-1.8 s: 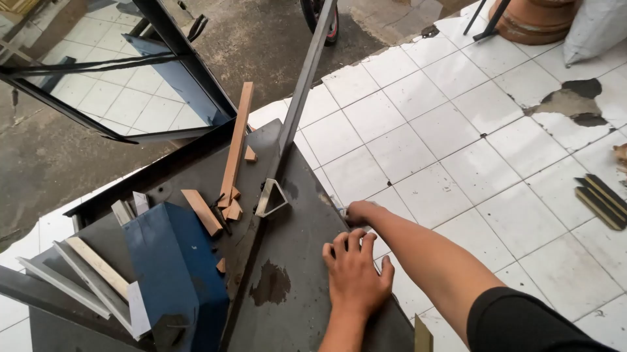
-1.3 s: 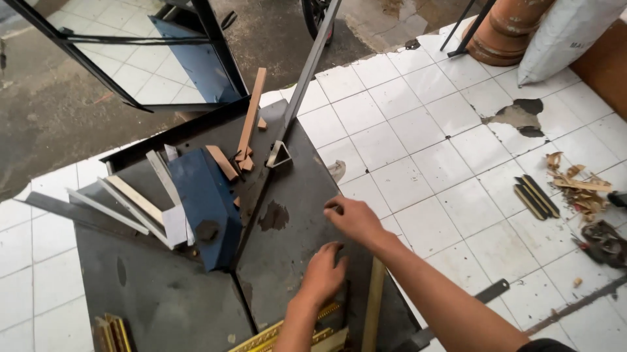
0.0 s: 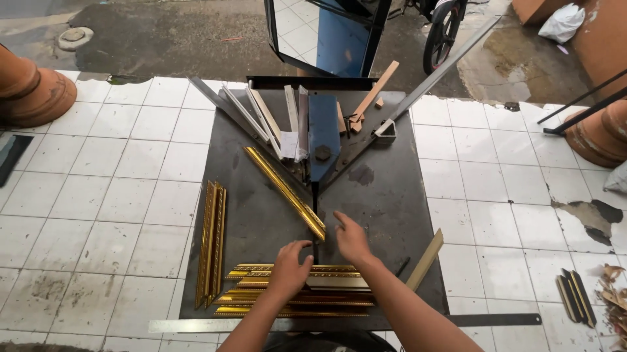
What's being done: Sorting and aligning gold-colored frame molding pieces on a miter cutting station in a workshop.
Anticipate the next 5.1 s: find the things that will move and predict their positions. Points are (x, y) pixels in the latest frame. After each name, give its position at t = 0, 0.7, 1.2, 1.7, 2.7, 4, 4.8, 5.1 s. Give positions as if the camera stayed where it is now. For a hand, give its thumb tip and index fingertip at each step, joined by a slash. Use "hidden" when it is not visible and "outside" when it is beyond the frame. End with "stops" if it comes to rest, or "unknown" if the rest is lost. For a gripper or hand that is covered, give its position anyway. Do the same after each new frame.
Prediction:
gold frame molding strip: (285, 194) (275, 174) (275, 177) (273, 175) (275, 176) (276, 198) (342, 212) (333, 201)
left hand: (311, 255)/(311, 244) (305, 218)/(294, 189) (299, 225)/(296, 193) (298, 223)/(297, 196) (288, 217)/(293, 192) (298, 233)/(297, 209) (289, 224)/(288, 215) (274, 214)/(268, 195)
right hand: (338, 225)/(335, 213) (355, 221)/(371, 203) (356, 223)/(372, 205) (357, 223)/(372, 205) (356, 223)/(371, 204) (308, 245)/(316, 228) (346, 223)/(356, 204) (341, 209)/(346, 191)

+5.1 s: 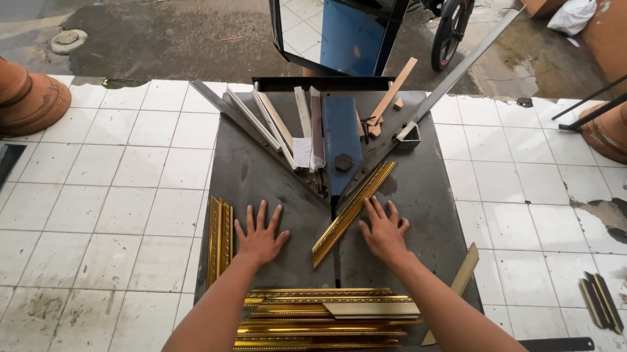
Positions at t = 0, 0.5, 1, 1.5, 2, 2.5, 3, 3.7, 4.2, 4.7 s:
gold frame molding strip: (354, 213) (361, 195) (366, 190) (363, 180) (362, 172) (370, 195) (346, 240) (217, 267) stops
small gold molding offcut: hidden hidden hidden hidden (327, 208) (327, 232) (267, 235) (200, 295) (269, 247) (414, 249)
left hand: (288, 230)/(279, 207) (289, 229)/(279, 205) (289, 227)/(279, 203) (289, 216)/(281, 194) (289, 204)/(281, 184) (334, 245)/(316, 227) (260, 255)/(260, 255) (198, 315)/(203, 315) (268, 275)/(269, 266) (399, 238)/(397, 272)
right hand: (362, 222)/(366, 201) (364, 202)/(372, 183) (360, 197)/(378, 176) (360, 186)/(375, 167) (360, 175)/(374, 157) (373, 206)/(379, 192) (376, 239)/(372, 231) (214, 267)/(230, 264) (253, 253)/(250, 252) (425, 231)/(406, 231)

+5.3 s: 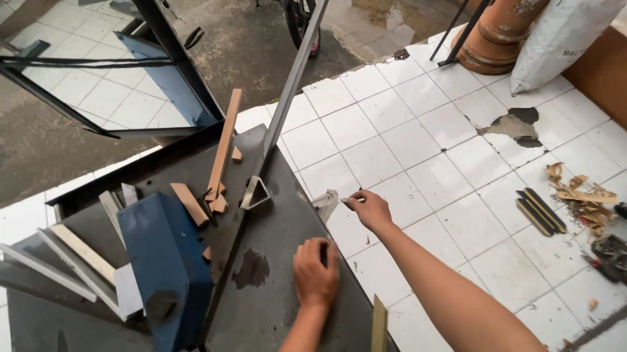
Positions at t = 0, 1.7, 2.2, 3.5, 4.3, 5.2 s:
gold frame molding strip: outside outside outside outside outside (109, 332)
left hand: (333, 245)/(330, 251) outside outside outside outside outside/(158, 328)
right hand: (349, 199)/(349, 204) outside outside outside outside/(260, 319) (259, 308)/(252, 280)

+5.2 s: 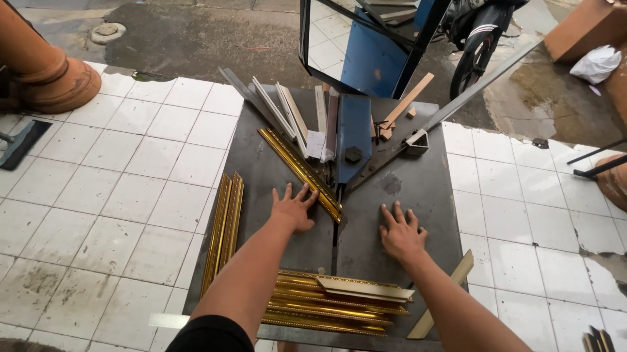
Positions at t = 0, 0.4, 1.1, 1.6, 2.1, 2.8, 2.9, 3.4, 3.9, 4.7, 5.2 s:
gold frame molding strip: (300, 174) (294, 196) (302, 167) (296, 193) (289, 202) (289, 202) (289, 201) (311, 231) (351, 234) (370, 203) (370, 204)
thin gold molding sliver: hidden hidden hidden (337, 240) (332, 264) (352, 283) (355, 286) (369, 299) stops
left hand: (309, 222)/(314, 194) (301, 248)/(310, 216) (307, 210)/(316, 184) (302, 241)/(311, 211) (321, 276)/(324, 263) (298, 297)/(301, 284) (303, 296)/(306, 282) (294, 266)/(294, 238) (318, 269)/(312, 252) (305, 233)/(299, 210) (304, 234)/(300, 211)
right hand: (382, 227)/(383, 208) (381, 252)/(382, 230) (382, 217)/(383, 197) (371, 241)/(378, 226) (337, 268)/(340, 262) (350, 273)/(346, 263) (332, 259)/(332, 240) (375, 258)/(368, 245) (368, 237)/(378, 219) (369, 201)/(382, 190) (359, 211)/(384, 192)

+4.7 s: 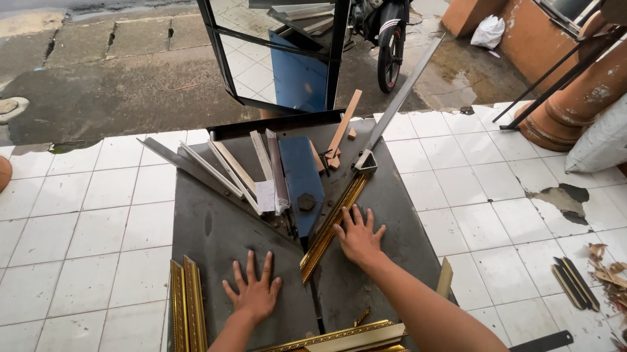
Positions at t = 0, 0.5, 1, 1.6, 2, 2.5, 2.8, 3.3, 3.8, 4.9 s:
gold frame molding strip: (334, 227) (336, 227) (328, 199) (342, 231) (329, 271) (193, 336) (193, 339) (187, 319) stops
short beige-backed molding piece: (356, 339) (356, 339) (356, 339) (356, 339) (356, 339) (356, 339) (356, 339) (356, 339) (339, 342) (364, 324)
small gold molding offcut: hidden hidden (299, 240) (304, 280) (213, 328) outside outside outside outside (429, 244)
left hand: (280, 276)/(268, 253) (280, 278)/(269, 254) (274, 244)/(266, 224) (307, 289)/(298, 275) (219, 338)/(215, 322) outside/(155, 349) outside/(163, 345) outside (269, 332)/(281, 332) (412, 242)/(417, 249)
right hand: (333, 224)/(343, 208) (327, 235)/(345, 208) (322, 205)/(337, 183) (337, 247)/(349, 227) (350, 275)/(349, 264) (171, 343)/(197, 318) (167, 340)/(194, 308) (274, 336)/(273, 317) outside/(334, 341) (429, 247)/(421, 243)

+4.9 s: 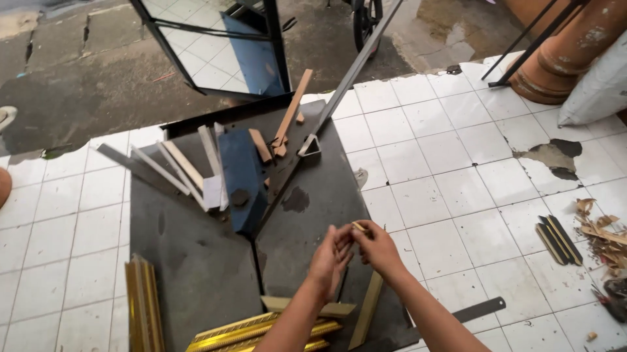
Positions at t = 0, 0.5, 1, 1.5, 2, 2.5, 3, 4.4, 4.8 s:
gold frame molding strip: hidden hidden hidden hidden (243, 327) (242, 334) (237, 298) (186, 238) (188, 236)
short beige-backed molding piece: (309, 307) (309, 307) (309, 307) (309, 307) (309, 307) (297, 302) (331, 274) (332, 298) (332, 298)
small gold molding offcut: (360, 228) (366, 171) hidden hidden hidden hidden hidden hidden hidden
left hand: (332, 230)/(344, 234) (368, 190)/(373, 181) (372, 188)/(372, 182) (317, 176)/(335, 176) (273, 264)/(273, 261) (247, 339)/(242, 319) (229, 324)/(224, 324) (223, 274)/(215, 246) (227, 273)/(218, 242)
right hand: (354, 232)/(350, 228) (372, 178)/(363, 172) (348, 184)/(356, 190) (347, 198)/(325, 190) (291, 256)/(294, 237) (289, 316)/(293, 303) (323, 276)/(327, 270) (295, 234)/(302, 216) (295, 238)/(300, 218)

